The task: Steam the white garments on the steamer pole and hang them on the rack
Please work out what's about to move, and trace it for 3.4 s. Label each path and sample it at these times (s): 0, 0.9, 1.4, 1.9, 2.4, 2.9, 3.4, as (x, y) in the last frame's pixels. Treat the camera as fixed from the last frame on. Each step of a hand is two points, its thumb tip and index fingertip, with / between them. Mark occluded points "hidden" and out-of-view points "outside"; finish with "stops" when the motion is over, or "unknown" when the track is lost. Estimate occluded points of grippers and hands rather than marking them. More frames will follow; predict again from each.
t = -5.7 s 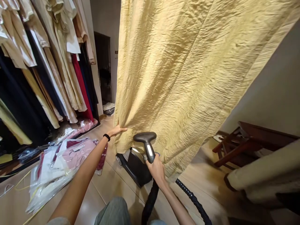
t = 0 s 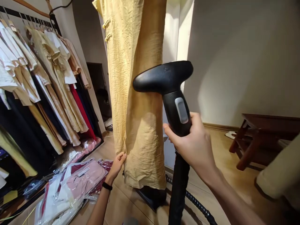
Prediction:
black handheld steamer head: (170, 89) (156, 144) (164, 104) outside hidden hidden hidden
yellow dress on wooden hanger: (138, 97) (142, 76) (153, 58) (173, 24) outside outside outside
left hand: (127, 154)/(128, 158) (132, 156)/(135, 157) unknown
right hand: (164, 124)/(177, 119) (154, 165)/(162, 163) unknown

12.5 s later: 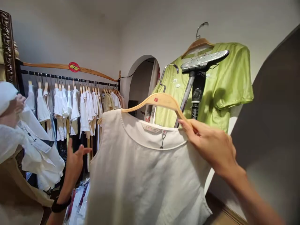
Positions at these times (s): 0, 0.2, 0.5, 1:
white sleeveless top on wooden hanger: (149, 178) (163, 175) (176, 159) (168, 157)
left hand: (85, 145)/(77, 138) (114, 141)/(110, 133) (145, 137)/(144, 138) (144, 139)/(144, 143)
right hand: (179, 121)/(182, 129) (183, 112)/(191, 121) (195, 94)/(206, 102) (190, 105)/(199, 112)

